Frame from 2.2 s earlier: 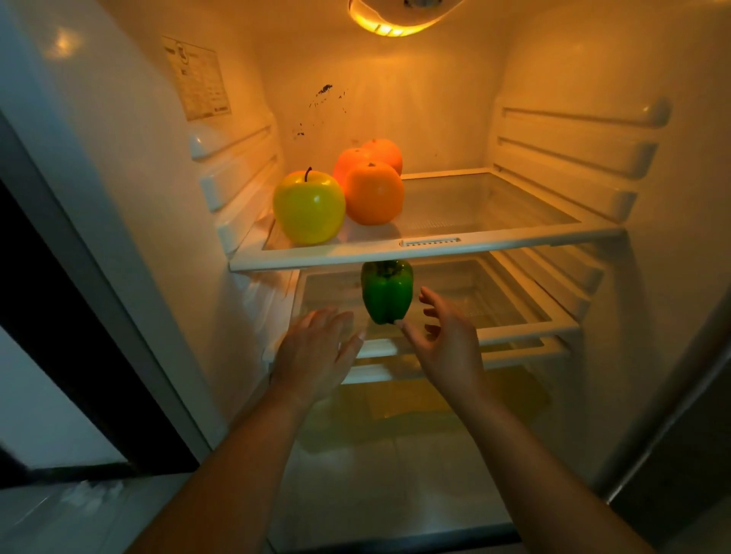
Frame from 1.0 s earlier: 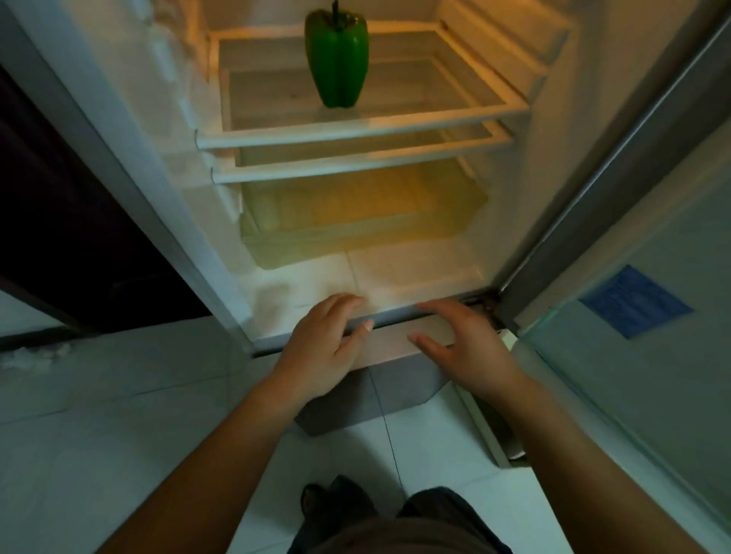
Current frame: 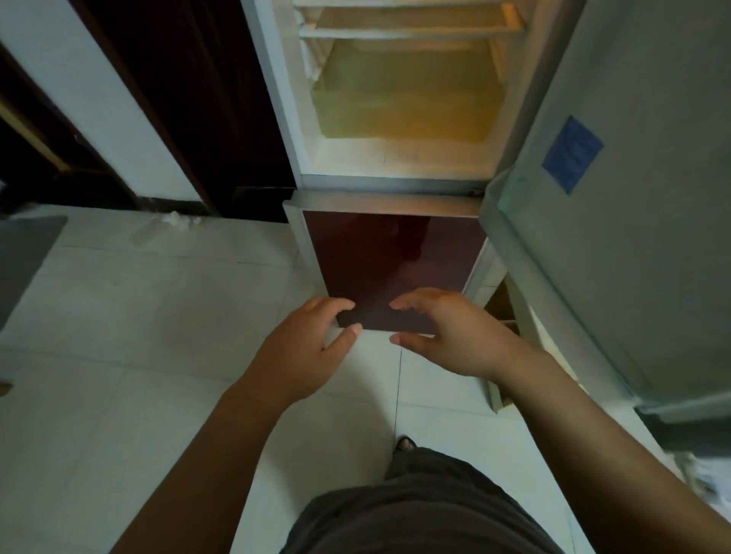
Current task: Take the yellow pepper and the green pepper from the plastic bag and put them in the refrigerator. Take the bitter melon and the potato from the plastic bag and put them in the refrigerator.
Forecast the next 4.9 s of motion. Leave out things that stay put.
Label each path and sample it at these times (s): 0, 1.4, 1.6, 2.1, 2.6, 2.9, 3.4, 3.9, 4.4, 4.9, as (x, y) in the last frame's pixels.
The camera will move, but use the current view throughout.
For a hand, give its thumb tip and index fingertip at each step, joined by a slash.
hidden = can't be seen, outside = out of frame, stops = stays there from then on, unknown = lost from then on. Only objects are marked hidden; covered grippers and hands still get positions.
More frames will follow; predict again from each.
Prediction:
red plastic bag: hidden (607, 315) (607, 315) (607, 315) (607, 315) (607, 315) (613, 321) (610, 327) (625, 323) (596, 326)
left hand: (359, 320)/(355, 294) outside outside outside outside (715, 277)/(693, 276) (633, 297)/(615, 294) (658, 317)/(642, 316) (647, 270)/(633, 268) (648, 281)/(635, 279)
right hand: (388, 333)/(386, 295) outside outside outside outside outside/(717, 257) (647, 289)/(625, 284) (666, 304)/(651, 303) (628, 259)/(615, 245) (643, 270)/(630, 265)

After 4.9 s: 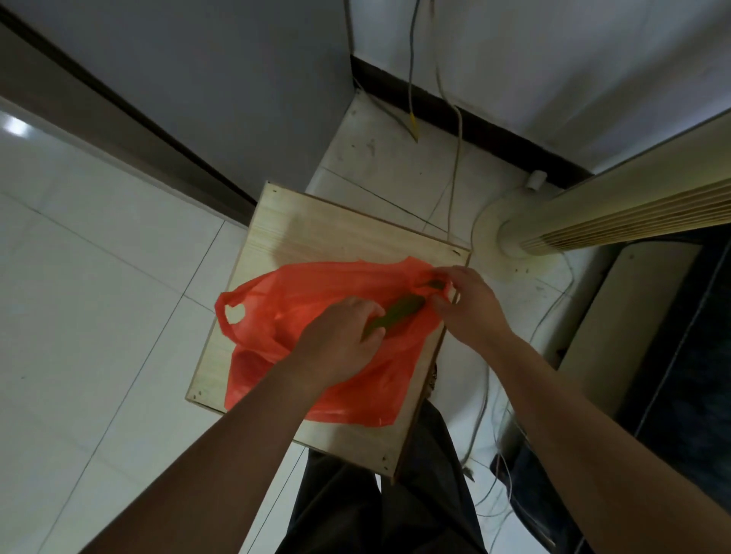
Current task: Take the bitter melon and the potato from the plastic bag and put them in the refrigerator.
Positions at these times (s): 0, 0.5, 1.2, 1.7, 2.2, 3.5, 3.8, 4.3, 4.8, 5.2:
red plastic bag: (331, 337) (320, 343) (342, 358) (322, 371) (322, 356) (363, 316) (372, 320) (373, 327) (362, 326) (365, 306)
green bitter melon: (391, 315) (398, 316) (315, 322) (266, 234) (387, 173) (434, 318) (488, 295) (491, 324) (443, 336) (464, 334)
left hand: (385, 325)/(387, 307) (403, 316)/(397, 302) (334, 326)/(317, 274) (284, 207)/(254, 160) (248, 292)/(212, 252) (296, 285)/(267, 243) (357, 282)/(350, 235) (363, 271)/(399, 224) (326, 326)/(332, 290) (396, 353)/(402, 324)
right hand: (432, 293)/(429, 271) (433, 298)/(431, 280) (424, 310)/(423, 289) (333, 310)/(344, 240) (396, 273)/(420, 217) (431, 358)/(453, 311) (480, 346)/(502, 307) (486, 356)/(507, 324) (436, 357)/(454, 325) (455, 358)/(483, 323)

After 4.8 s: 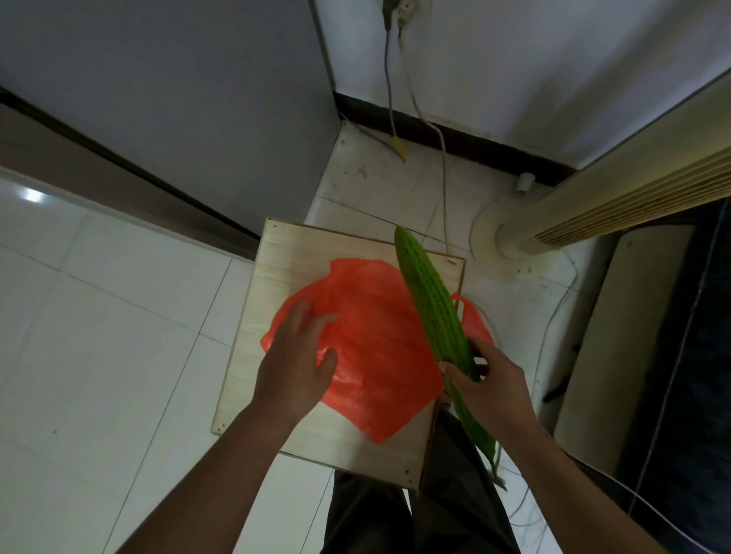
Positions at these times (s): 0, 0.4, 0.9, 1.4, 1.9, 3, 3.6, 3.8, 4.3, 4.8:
red plastic bag: (371, 343) (372, 324) (348, 362) (364, 363) (344, 363) (352, 373) (350, 354) (350, 358) (353, 356) (359, 361)
green bitter melon: (447, 343) (466, 339) (432, 339) (430, 346) (429, 355) (382, 373) (447, 360) (454, 384) (446, 400) (454, 392)
yellow potato: hidden hidden hidden hidden (363, 362) (363, 362) (363, 362) (363, 362) (371, 379) (362, 360)
left hand: (335, 346)/(337, 312) (404, 364)/(407, 336) (359, 458)/(367, 440) (377, 346)/(387, 298) (318, 388)/(306, 332) (308, 443)/(306, 387) (346, 357)/(335, 330) (348, 366)/(342, 343) (378, 397)/(367, 344) (378, 384)/(356, 330)
right hand: (443, 364)/(456, 332) (461, 362)/(484, 326) (431, 367)/(452, 324) (426, 374)/(443, 328) (425, 380)/(441, 333) (386, 394)/(389, 344) (444, 377)/(453, 334) (452, 403)/(460, 362) (448, 420)/(458, 381) (456, 421)/(470, 375)

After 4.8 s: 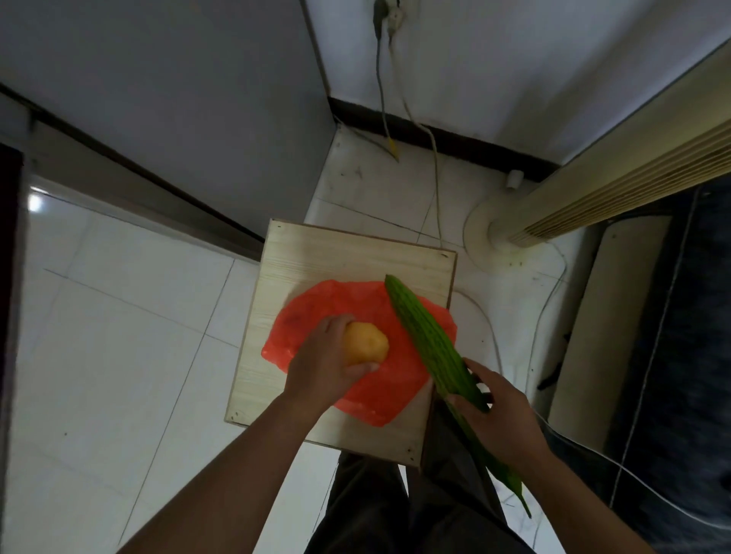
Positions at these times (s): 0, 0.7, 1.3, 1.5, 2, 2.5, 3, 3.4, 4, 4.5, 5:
green bitter melon: (448, 371) (454, 463) outside outside outside outside outside outside outside outside hidden
yellow potato: (363, 344) (248, 450) outside outside hidden hidden hidden hidden outside outside hidden
left hand: (379, 365)/(357, 318) (301, 470)/(236, 365) outside outside unknown
right hand: (450, 396)/(462, 355) (452, 507)/(475, 419) outside outside outside outside outside outside outside outside unknown

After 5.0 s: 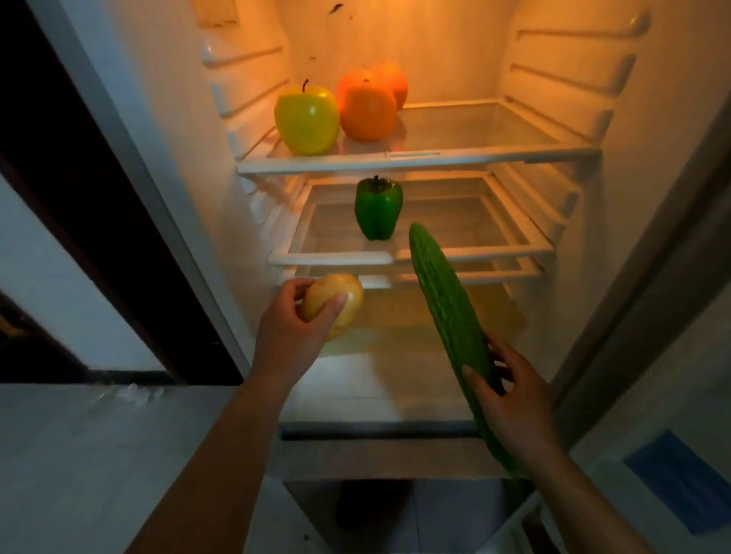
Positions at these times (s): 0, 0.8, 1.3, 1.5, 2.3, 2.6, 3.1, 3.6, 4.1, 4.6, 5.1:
green bitter melon: (464, 343) (483, 262) (484, 263) (482, 261) (460, 258) (473, 259) (480, 217) (483, 213) (486, 210) (487, 211) (500, 205)
yellow potato: (332, 302) (330, 226) (335, 224) (334, 226) (336, 217) stops
left hand: (341, 295)/(320, 281) (338, 239)/(317, 200) (357, 231)/(323, 199) (353, 237)/(327, 200) (458, 256)/(448, 246) (474, 248)/(459, 226) (460, 249)/(460, 213) (451, 266)/(449, 241) (457, 252)/(454, 227) stops
right hand: (464, 369)/(478, 328) (483, 284)/(501, 254) (481, 279)/(499, 247) (478, 276)/(498, 242) (461, 281)/(476, 249) (468, 284)/(487, 240) (487, 258)/(502, 223) (488, 261)/(504, 226) (500, 263)/(519, 229) (508, 256)/(522, 228) (504, 239)/(523, 217)

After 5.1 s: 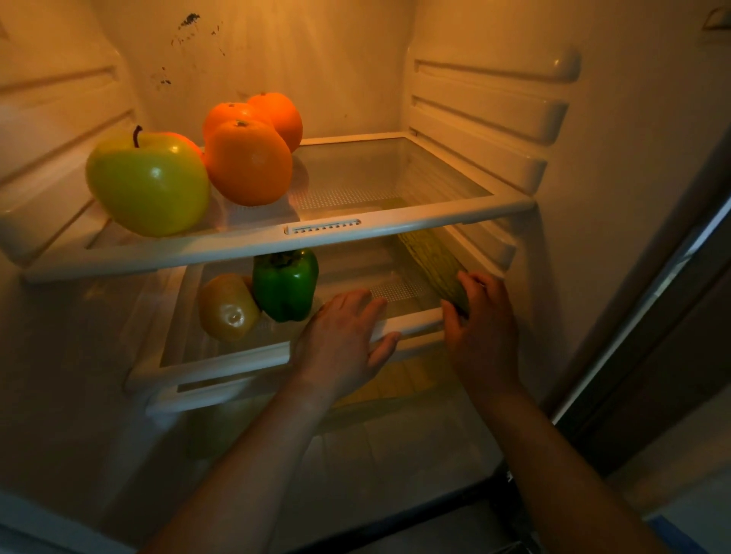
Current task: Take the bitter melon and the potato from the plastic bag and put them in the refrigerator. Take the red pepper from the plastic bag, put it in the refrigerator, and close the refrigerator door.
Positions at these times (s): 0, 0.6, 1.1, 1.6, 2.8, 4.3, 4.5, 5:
left hand: (397, 332)/(386, 298) (397, 330)/(388, 296) (391, 358)/(384, 320) outside/(322, 510) unknown
right hand: (445, 303)/(461, 275) (431, 312)/(456, 276) (445, 379)/(467, 329) outside/(441, 505) unknown

